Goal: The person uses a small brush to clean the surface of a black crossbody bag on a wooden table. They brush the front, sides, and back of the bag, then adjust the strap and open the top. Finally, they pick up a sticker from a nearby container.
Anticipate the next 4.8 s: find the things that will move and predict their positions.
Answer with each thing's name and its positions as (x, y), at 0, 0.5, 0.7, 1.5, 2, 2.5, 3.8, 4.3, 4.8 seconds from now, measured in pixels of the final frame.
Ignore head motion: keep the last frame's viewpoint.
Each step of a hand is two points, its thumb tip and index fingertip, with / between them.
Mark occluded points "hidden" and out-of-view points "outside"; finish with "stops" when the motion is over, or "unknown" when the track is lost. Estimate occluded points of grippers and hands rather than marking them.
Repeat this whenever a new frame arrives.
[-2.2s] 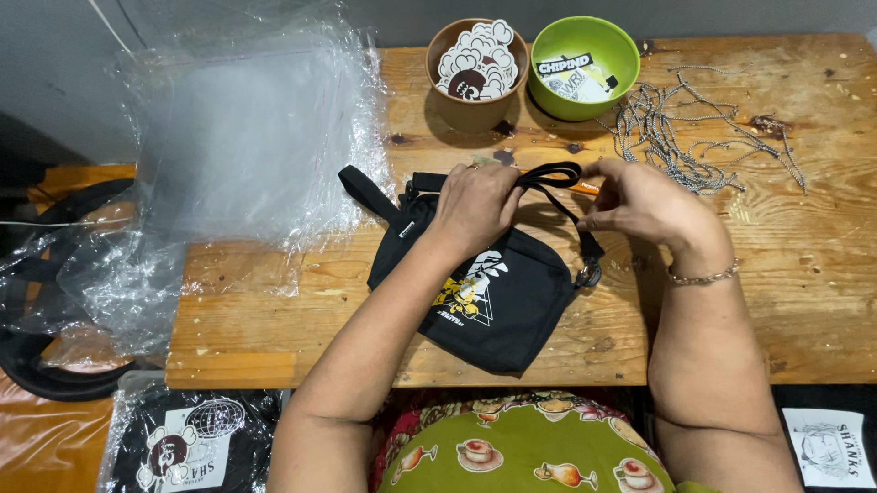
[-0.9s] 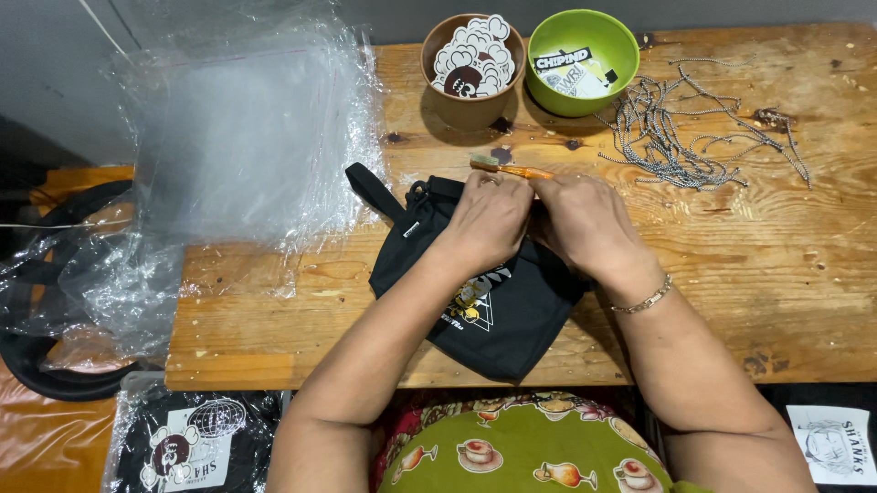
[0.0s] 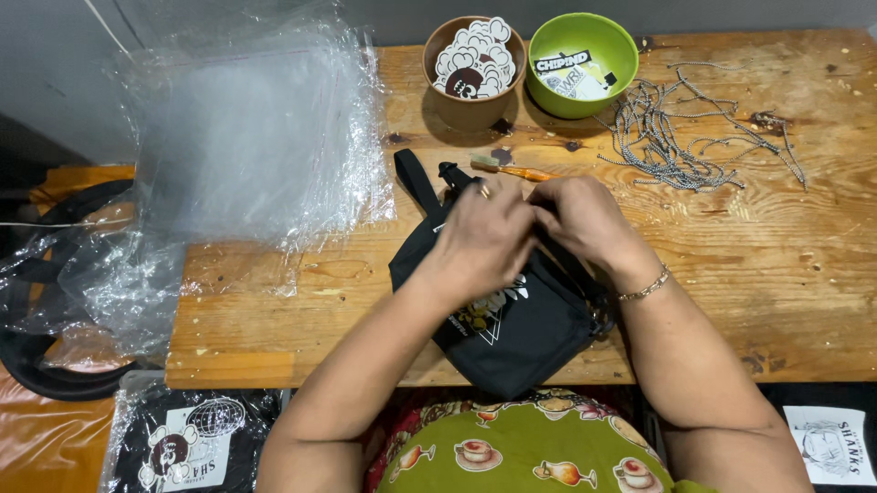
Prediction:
black crossbody bag with printed graphic: (499, 299) (499, 303) (498, 303) (497, 313) (491, 318) (482, 321) (510, 302) stops
left hand: (532, 241)/(525, 223) (522, 272)/(516, 247) (517, 260)/(511, 252) (519, 272)/(514, 252) (508, 268)/(485, 251) (499, 268)/(474, 253) (458, 223)/(459, 217) (457, 235)/(444, 234) (459, 232)/(457, 208)
right hand: (534, 213)/(530, 205) (535, 221)/(536, 214) (537, 230)/(534, 213) (513, 262)/(508, 241) (513, 267)/(519, 246) (515, 265)/(530, 275) (499, 249)/(495, 221) (494, 249)/(503, 229) (493, 238)/(505, 229)

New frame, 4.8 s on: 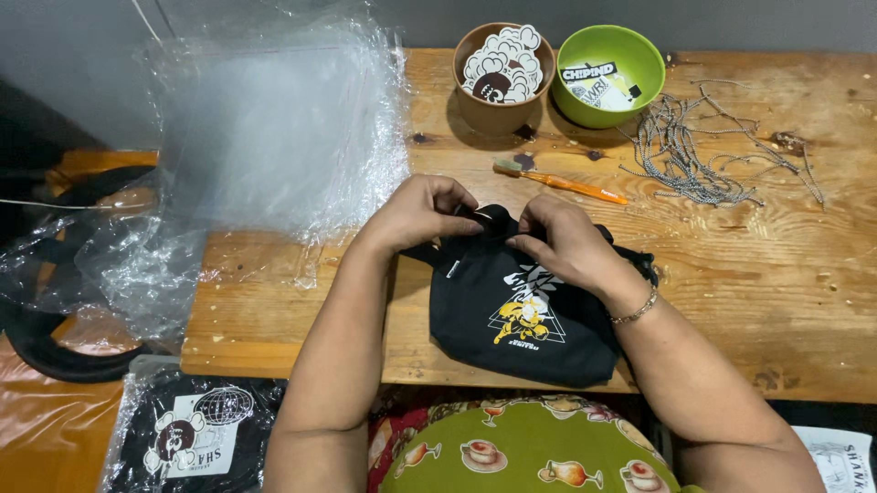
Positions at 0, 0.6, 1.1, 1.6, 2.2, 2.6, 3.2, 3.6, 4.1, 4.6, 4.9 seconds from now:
black crossbody bag with printed graphic: (526, 304) (533, 292) (534, 291) (534, 292) (535, 292) (534, 290) (534, 293) (536, 298) (535, 302) (539, 315) (540, 318)
left hand: (479, 234)/(477, 210) (482, 216)/(481, 208) (493, 227)/(505, 207) (489, 209)/(499, 201) (514, 209)/(503, 195) (499, 222)/(513, 199) (512, 225)/(531, 197) (507, 234)/(520, 186) (509, 241)/(500, 202) (495, 245)/(490, 221) (476, 243)/(480, 234)
right hand: (513, 242)/(525, 233) (522, 227)/(531, 220) (525, 224)/(532, 217) (519, 222)/(504, 191) (523, 221)/(518, 211) (526, 222)/(521, 208) (530, 223)/(525, 213) (526, 226)/(528, 221) (528, 227)/(537, 237) (512, 266)/(531, 266) (512, 272)/(531, 272)

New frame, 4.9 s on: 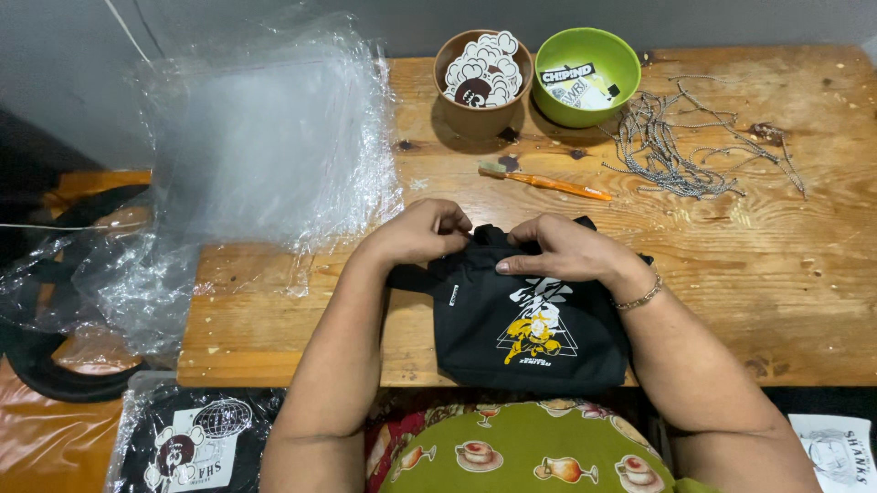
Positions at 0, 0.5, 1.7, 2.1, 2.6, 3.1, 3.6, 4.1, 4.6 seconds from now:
left hand: (464, 245)/(468, 236) (452, 226)/(457, 208) (501, 294)/(491, 257) (493, 261)/(498, 247) (495, 257)/(495, 249) (491, 254)/(491, 249) (496, 250)/(498, 243) (495, 261)/(490, 243) (520, 289)/(513, 234)
right hand: (501, 271)/(519, 271) (494, 272)/(503, 262) (509, 265)/(513, 266) (520, 252)/(520, 254) (518, 281)/(526, 262) (495, 264)/(496, 244) (509, 258)/(522, 264) (494, 268)/(489, 247) (524, 248)/(519, 238)

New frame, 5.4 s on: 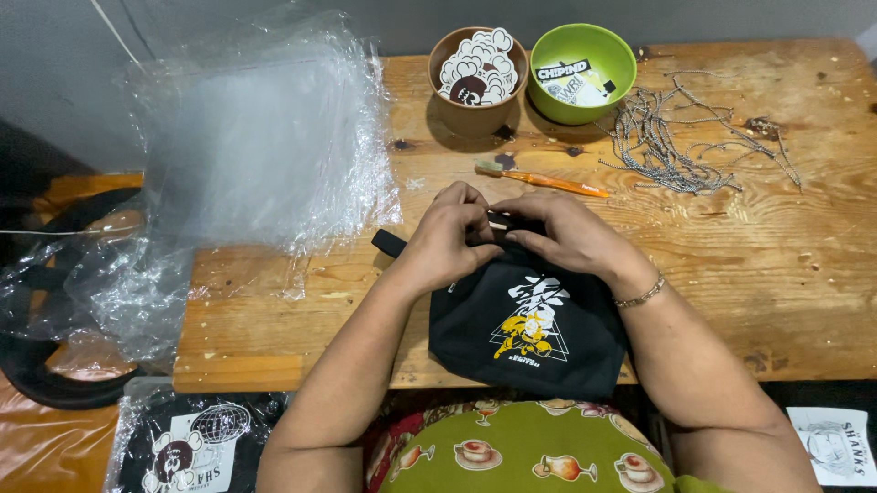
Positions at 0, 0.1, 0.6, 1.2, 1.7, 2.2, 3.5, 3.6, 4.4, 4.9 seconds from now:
black crossbody bag with printed graphic: (528, 318) (527, 317) (533, 322) (534, 325) (534, 332) (531, 336) (524, 326) (520, 321) (542, 317) (538, 310)
left hand: (495, 253)/(485, 241) (496, 250)/(485, 239) (501, 254)/(487, 243) (505, 264)/(495, 248) (498, 251)/(496, 256) (499, 256)/(495, 274) (496, 315)/(490, 284) (493, 293)/(486, 273) (477, 257)/(498, 238) (483, 238)/(482, 240)
right hand: (505, 237)/(490, 213) (509, 231)/(500, 219) (532, 247)/(542, 260) (532, 249)/(539, 241) (532, 263)/(535, 264) (528, 292)/(526, 292) (530, 288)/(526, 271) (534, 283)/(534, 263) (522, 256)/(530, 249) (516, 269)/(526, 263)

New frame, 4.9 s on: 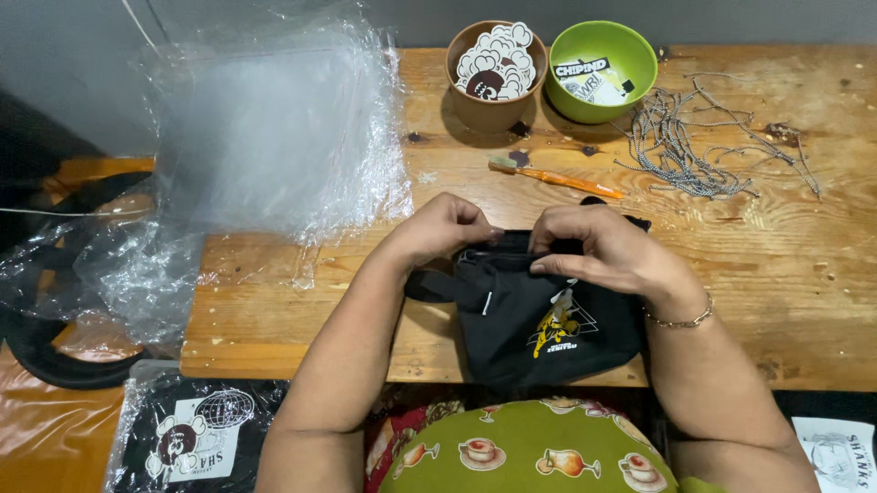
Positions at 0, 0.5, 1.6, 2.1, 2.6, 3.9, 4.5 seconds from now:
black crossbody bag with printed graphic: (548, 310) (555, 315) (531, 291) (524, 294) (517, 289) (485, 277) (484, 270)
left hand: (494, 235)/(493, 237) (496, 263)/(496, 260) (490, 246)/(482, 234) (487, 250)/(479, 234) (496, 228)/(480, 225) (524, 267)/(533, 207) (546, 278)/(509, 225)
right hand: (528, 267)/(539, 262) (537, 254)/(540, 252) (547, 251)/(550, 223) (566, 215)/(557, 212) (555, 248)/(563, 243) (522, 259)/(525, 235) (574, 223)/(577, 221)

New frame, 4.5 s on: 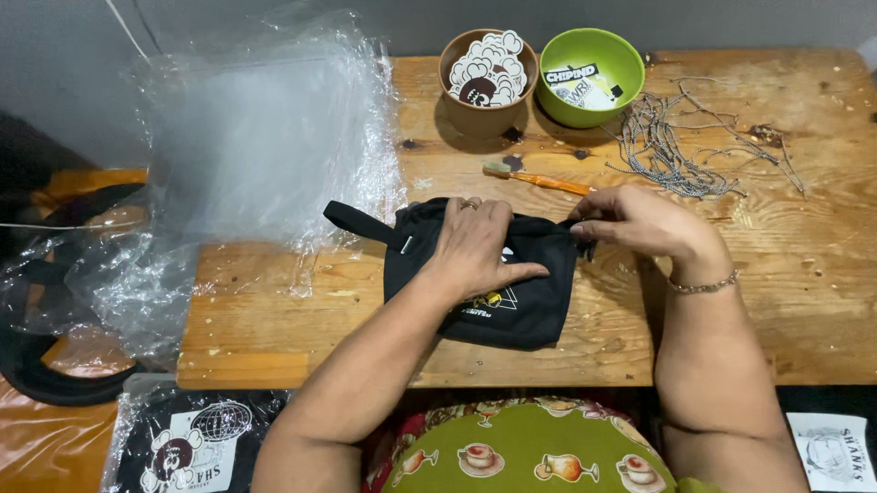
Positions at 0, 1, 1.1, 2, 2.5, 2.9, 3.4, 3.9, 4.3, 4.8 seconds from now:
black crossbody bag with printed graphic: (481, 273) (492, 275) (493, 276) (495, 284) (495, 284) (486, 278) (482, 275) (480, 272) (509, 258) (504, 256)
left hand: (543, 279)/(505, 228) (553, 246)/(536, 237) (556, 247)/(538, 240) (532, 220)/(514, 198) (567, 281)/(537, 219) (558, 267)/(520, 209) (556, 261)/(514, 204) (565, 265)/(514, 200) (539, 244)/(512, 204) (523, 254)/(508, 207)
right hand: (569, 224)/(571, 222) (560, 222)/(541, 211) (557, 222)/(541, 210) (550, 249)/(538, 234) (541, 242)/(545, 233) (551, 244)/(556, 220) (547, 240)/(557, 233) (538, 234)/(547, 209) (560, 208)/(564, 178) (494, 277)/(523, 213)

